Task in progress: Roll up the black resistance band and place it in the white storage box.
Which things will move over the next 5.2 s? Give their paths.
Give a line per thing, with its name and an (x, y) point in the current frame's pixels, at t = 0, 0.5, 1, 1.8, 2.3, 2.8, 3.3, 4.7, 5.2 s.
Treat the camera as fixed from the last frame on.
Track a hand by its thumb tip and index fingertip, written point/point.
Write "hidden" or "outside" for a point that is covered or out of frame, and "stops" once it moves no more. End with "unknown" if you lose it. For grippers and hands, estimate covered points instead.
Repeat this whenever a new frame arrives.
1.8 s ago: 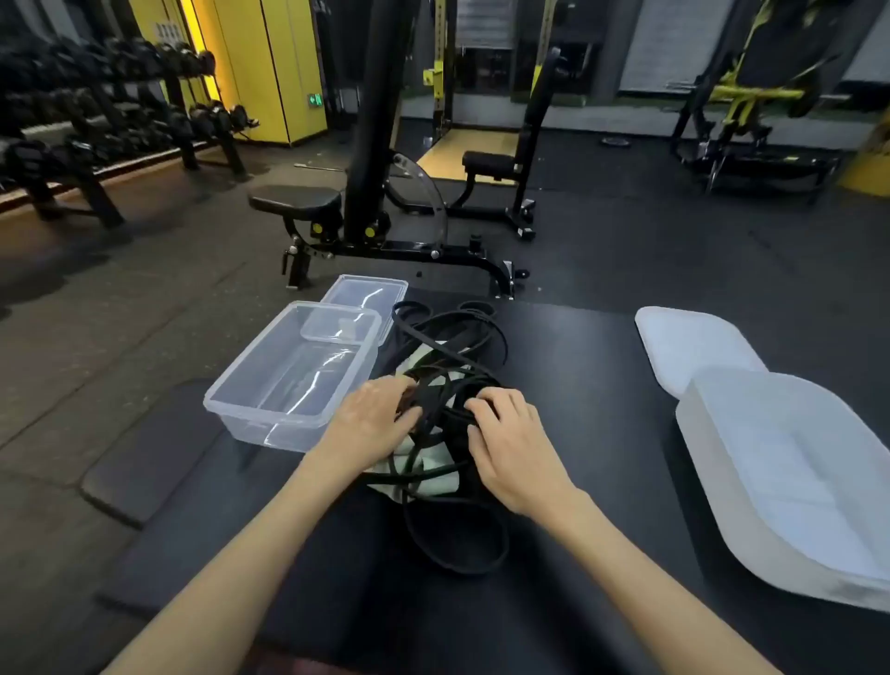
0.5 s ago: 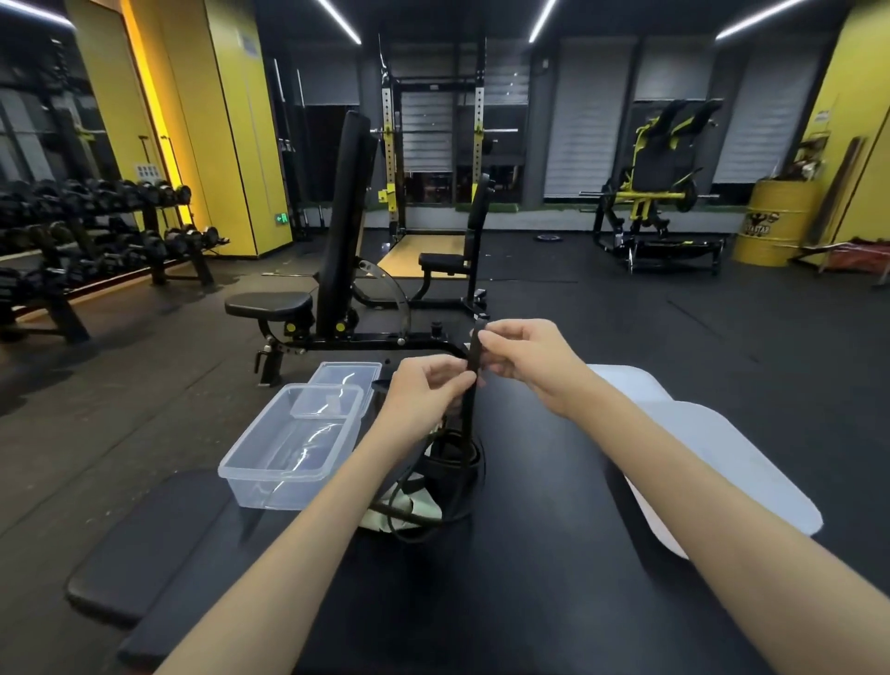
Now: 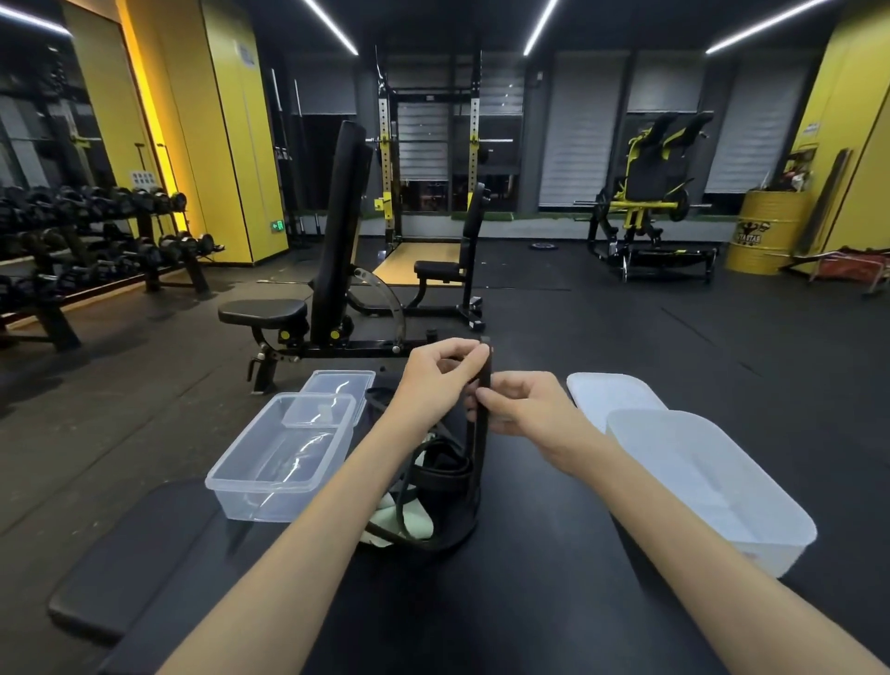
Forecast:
thin black resistance band: (478, 443) (502, 426) (495, 387) (515, 351) (514, 431) (512, 423) (512, 388) (506, 415) (509, 440)
left hand: (484, 347)/(490, 348) (501, 389)/(514, 392) (515, 329)/(507, 317) (505, 353)/(518, 382) (522, 381)/(541, 400) (517, 374)/(531, 391) (505, 360)/(521, 375) (528, 347)/(545, 360) (535, 360)/(553, 382)
right hand: (480, 389)/(472, 396) (496, 332)/(479, 343) (493, 402)/(480, 390) (521, 314)/(502, 335) (515, 312)/(507, 333) (513, 311)/(501, 326) (497, 307)/(486, 318) (500, 307)/(492, 313) (518, 299)/(504, 305)

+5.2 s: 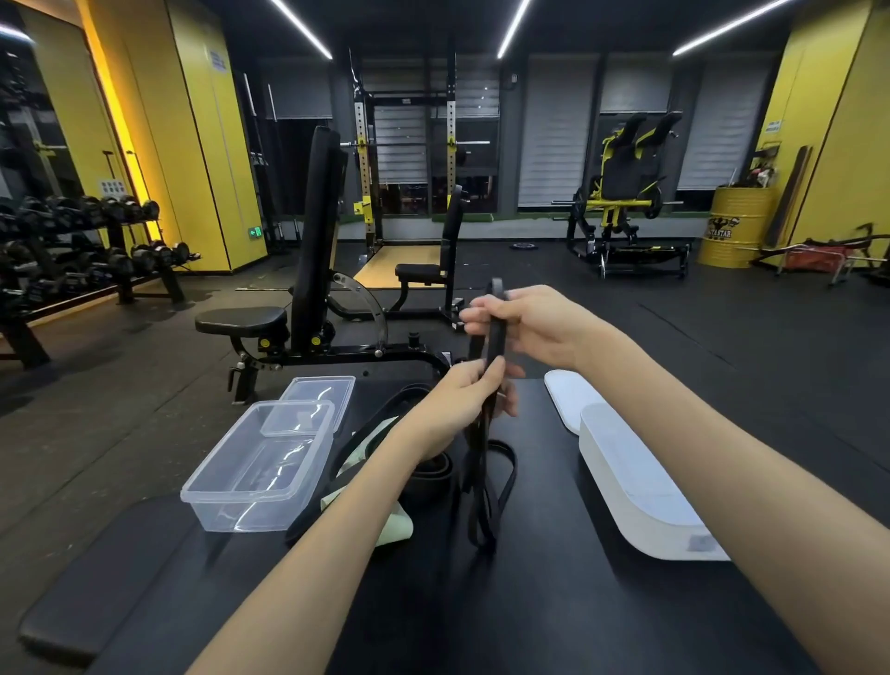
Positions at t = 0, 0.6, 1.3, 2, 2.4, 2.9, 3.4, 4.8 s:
thin black resistance band: (481, 438) (488, 427) (494, 435) (505, 431) (511, 448) (514, 461) (510, 465) (514, 477)
left hand: (503, 360)/(522, 381) (494, 378)/(513, 395) (505, 406)/(514, 417) (519, 372)/(522, 376) (509, 376)/(517, 380) (498, 373)/(508, 372) (499, 376)/(513, 380) (463, 356)/(474, 358)
right hand: (485, 302)/(473, 307) (500, 288)/(484, 286) (491, 327)/(482, 320) (493, 307)/(483, 306) (497, 334)/(480, 333) (501, 347)/(505, 337) (496, 360)/(495, 370) (513, 426)/(510, 420)

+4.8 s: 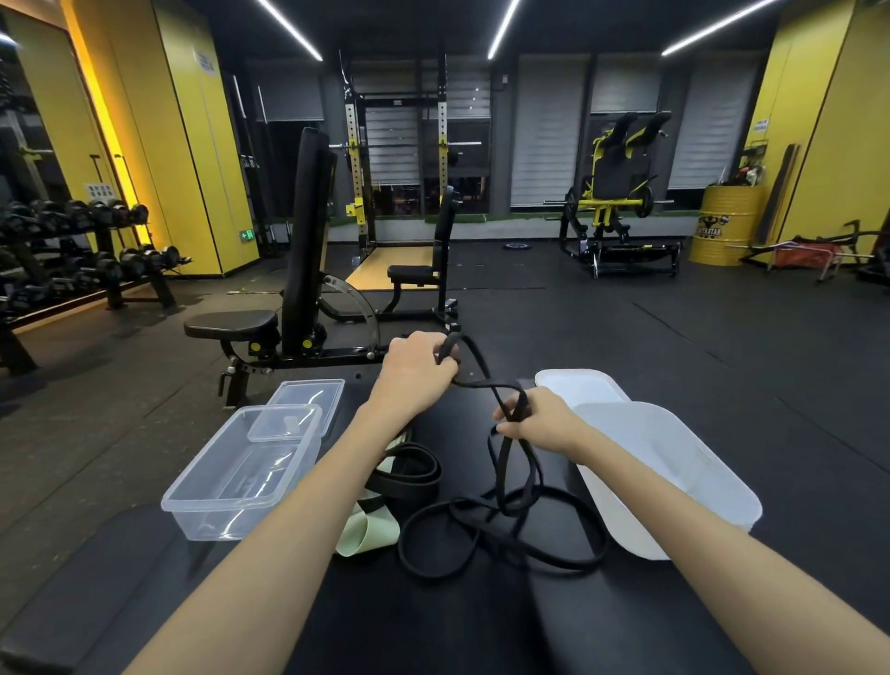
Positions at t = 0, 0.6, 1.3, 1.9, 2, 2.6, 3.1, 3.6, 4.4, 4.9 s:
thin black resistance band: (501, 480) (515, 476) (510, 446) (482, 440) (479, 437) (492, 441) (497, 435) (503, 453) (494, 442) (507, 448)
left hand: (447, 358)/(459, 360) (482, 327)/(488, 314) (502, 296)/(484, 281) (476, 362)/(503, 381) (481, 371)/(502, 388) (479, 368)/(489, 376) (478, 358)/(488, 374) (484, 388)/(500, 397) (481, 361)/(504, 369) (491, 363)/(499, 368)
right hand: (500, 427)/(497, 422) (491, 427)/(486, 434) (500, 396)/(489, 397) (481, 343)/(472, 350) (478, 341)/(471, 345) (479, 368)/(486, 378) (483, 371)/(474, 375) (488, 381)/(486, 391) (482, 381)/(488, 383) (487, 389)/(497, 394)

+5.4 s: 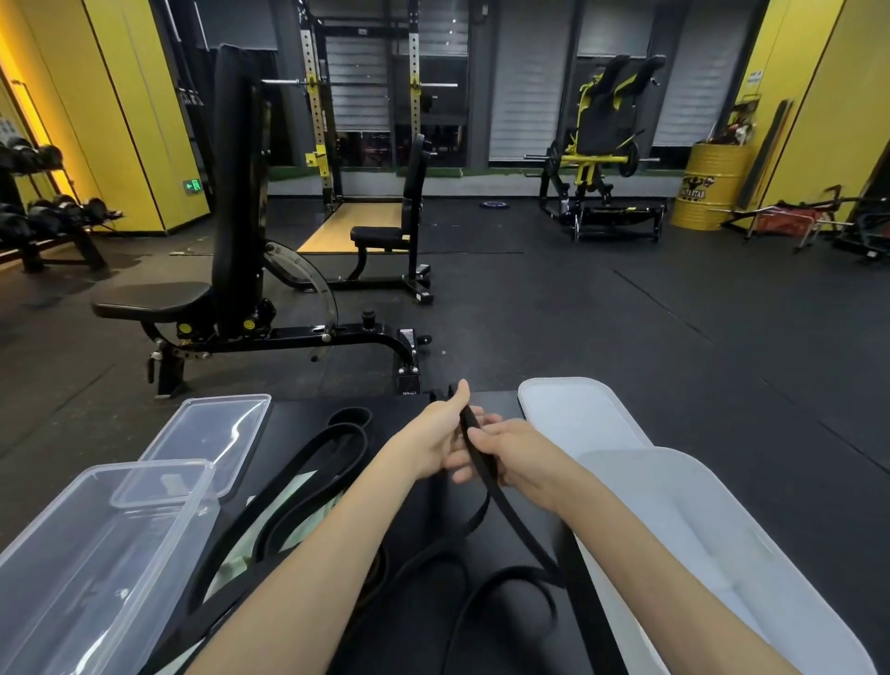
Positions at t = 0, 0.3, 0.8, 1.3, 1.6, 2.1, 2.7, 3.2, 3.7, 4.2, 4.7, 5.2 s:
thin black resistance band: (498, 501) (508, 482) (485, 488) (469, 511) (469, 514) (479, 522) (457, 541) (465, 526) (444, 546) (465, 584) (446, 584) (444, 609)
left hand: (466, 382)/(489, 417) (492, 414)/(499, 428) (476, 403)/(498, 411) (476, 397)/(487, 417) (470, 410)/(478, 431) (477, 419)/(497, 438) (460, 460)/(484, 481) (478, 464)/(494, 497) (460, 458)/(470, 494) (463, 480)/(471, 515) (454, 541)/(473, 570) (447, 596)/(481, 628)
right hand: (470, 434)/(452, 451) (469, 382)/(456, 402) (462, 366)/(460, 382) (449, 378)/(464, 397) (458, 400)/(453, 418) (467, 378)/(451, 385) (462, 410)/(453, 431) (474, 421)/(469, 419) (460, 385)/(450, 395) (433, 454)/(424, 479) (446, 501)/(428, 506) (457, 630)/outside

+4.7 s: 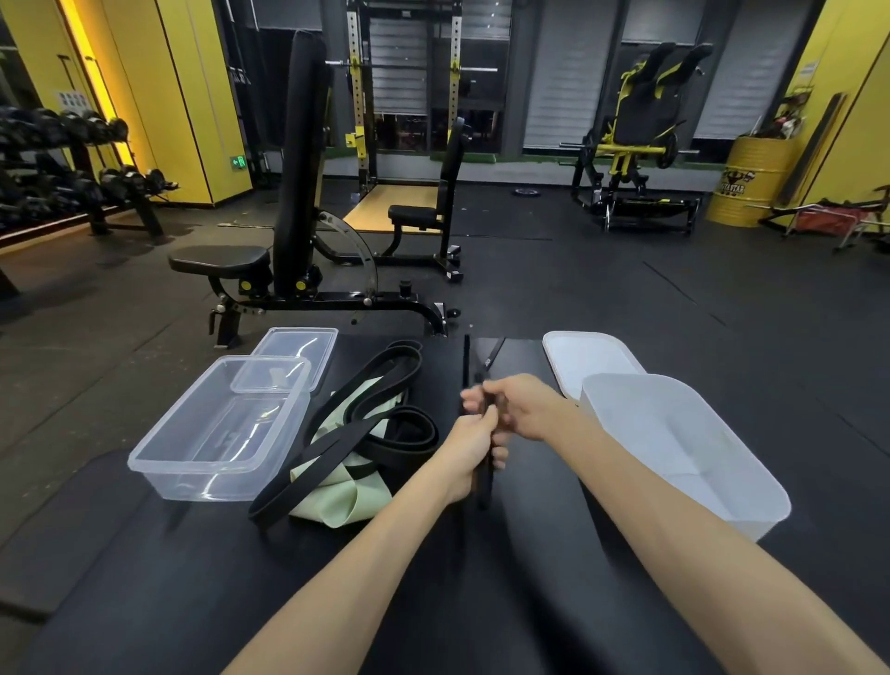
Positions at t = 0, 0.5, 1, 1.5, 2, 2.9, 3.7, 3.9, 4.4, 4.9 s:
thin black resistance band: (485, 438) (485, 444) (489, 461) (486, 486) (475, 492) (482, 500) (481, 501) (482, 500) (481, 493) (474, 488)
left hand: (494, 406)/(507, 423) (487, 441)/(511, 460) (492, 487)/(487, 495) (500, 552)/(499, 541) (500, 560)/(498, 546) (495, 565)/(505, 563) (498, 565)/(498, 558) (487, 557)/(497, 557) (493, 556)/(496, 521) (498, 558)/(500, 535)
right hand: (487, 388)/(473, 392) (496, 451)/(490, 488) (511, 544)/(512, 544) (505, 565)/(501, 542) (521, 571)/(517, 542) (528, 571)/(509, 564) (505, 572)/(505, 557) (492, 570)/(484, 544) (494, 566)/(486, 534) (528, 501)/(492, 486)

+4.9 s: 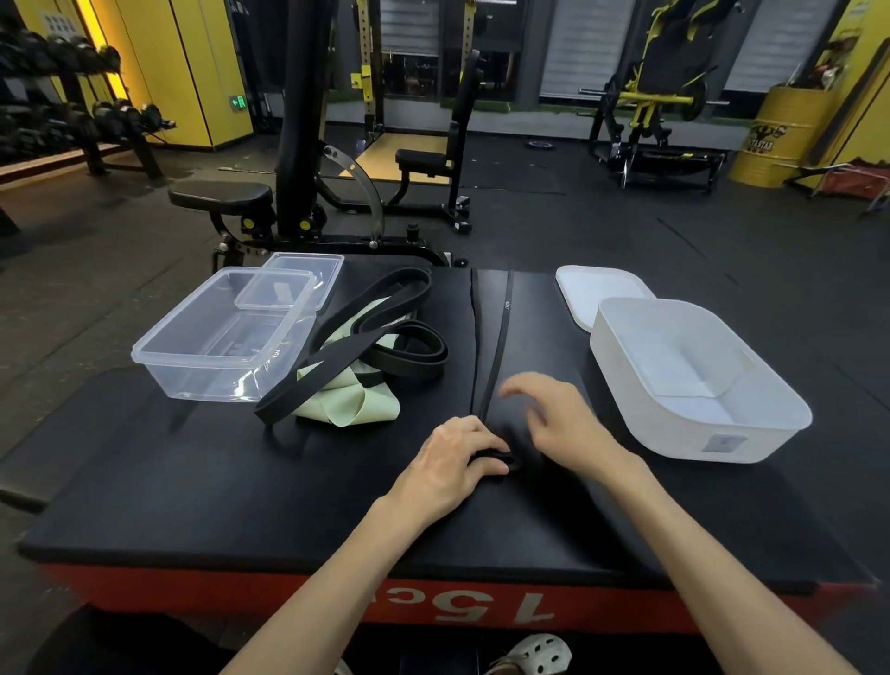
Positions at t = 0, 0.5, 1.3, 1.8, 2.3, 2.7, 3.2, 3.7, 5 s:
thin black resistance band: (484, 397) (486, 395) (538, 400) (541, 402) stops
left hand: (507, 463)/(509, 443) (506, 464)/(507, 441) (499, 460)/(506, 440) (498, 462)/(501, 451) (502, 469)/(501, 450) (505, 462)/(481, 461) (494, 448)/(477, 417) (501, 456)/(475, 426) (489, 446)/(497, 416)
right hand: (539, 410)/(502, 395) (512, 408)/(490, 387) (524, 450)/(522, 445) (529, 463)/(523, 451) (540, 465)/(530, 451) (514, 464)/(522, 465) (500, 446)/(494, 426) (502, 448)/(493, 440) (531, 467)/(526, 453)

